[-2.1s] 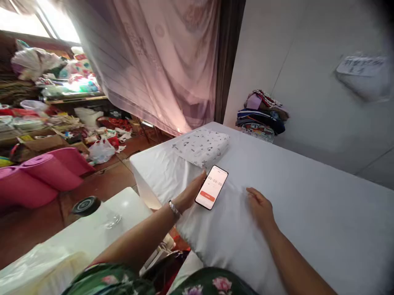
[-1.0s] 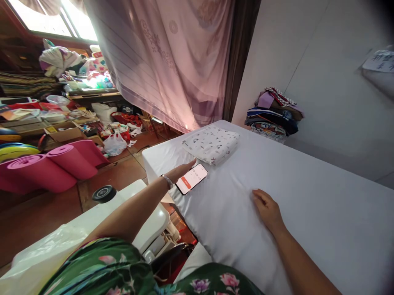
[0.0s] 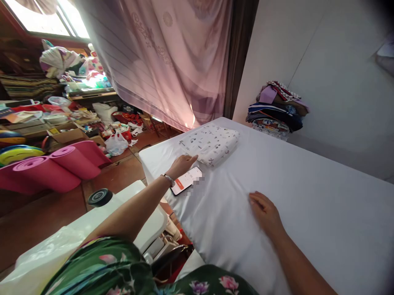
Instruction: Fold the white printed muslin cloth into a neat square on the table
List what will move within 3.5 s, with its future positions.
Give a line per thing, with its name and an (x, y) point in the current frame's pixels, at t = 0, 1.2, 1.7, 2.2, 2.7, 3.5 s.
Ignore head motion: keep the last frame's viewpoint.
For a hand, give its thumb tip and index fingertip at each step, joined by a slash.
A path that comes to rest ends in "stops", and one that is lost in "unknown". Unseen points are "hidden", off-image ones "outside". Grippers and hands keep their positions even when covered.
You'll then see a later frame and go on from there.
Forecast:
white printed muslin cloth: (210, 143) (296, 195) (298, 208) (307, 216) (343, 234) (380, 239)
right hand: (252, 202)/(248, 197) (334, 199)/(309, 192) (324, 244)/(316, 225) (357, 217)/(337, 211) outside (354, 236)/(339, 239)

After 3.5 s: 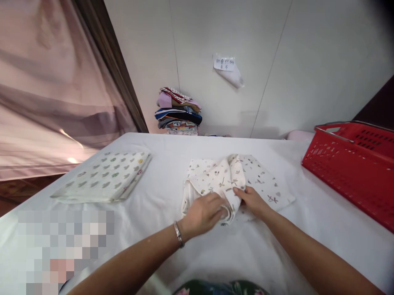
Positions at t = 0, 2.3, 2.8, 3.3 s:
white printed muslin cloth: (234, 185) (264, 188) (245, 192) (238, 175)
left hand: (225, 212)/(228, 207) (159, 182)/(164, 176) (87, 140)/(87, 134) unknown

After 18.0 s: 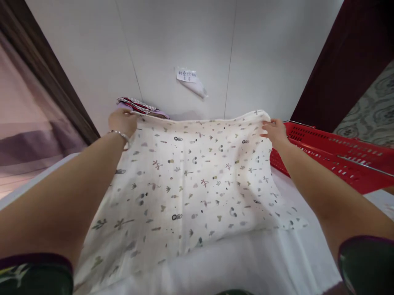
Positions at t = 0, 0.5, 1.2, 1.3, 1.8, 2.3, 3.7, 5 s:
white printed muslin cloth: (194, 184) (198, 195) (188, 196) (187, 200) (192, 206) (189, 216) (190, 205) (180, 215)
left hand: (136, 113)/(133, 113) (157, 143)/(148, 135) (155, 236)/(164, 215) (144, 261)/(158, 238) unknown
right hand: (264, 126)/(268, 121) (248, 144)/(252, 137) (268, 194)/(266, 189) (280, 202)/(280, 197) (302, 246)/(288, 225) (265, 177)/(260, 177) (250, 161)/(252, 159) (225, 198)/(217, 192)

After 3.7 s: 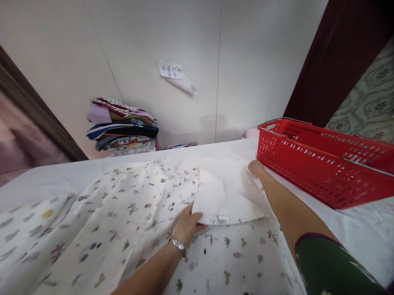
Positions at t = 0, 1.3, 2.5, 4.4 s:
white printed muslin cloth: (175, 225) (151, 258) (151, 259) (187, 228)
left hand: (205, 214)/(203, 204) (200, 227)/(195, 223) (202, 234)/(203, 224) (178, 173)/(182, 171)
right hand: (244, 164)/(246, 163) (213, 224)/(203, 216) (208, 239)/(201, 216) unknown

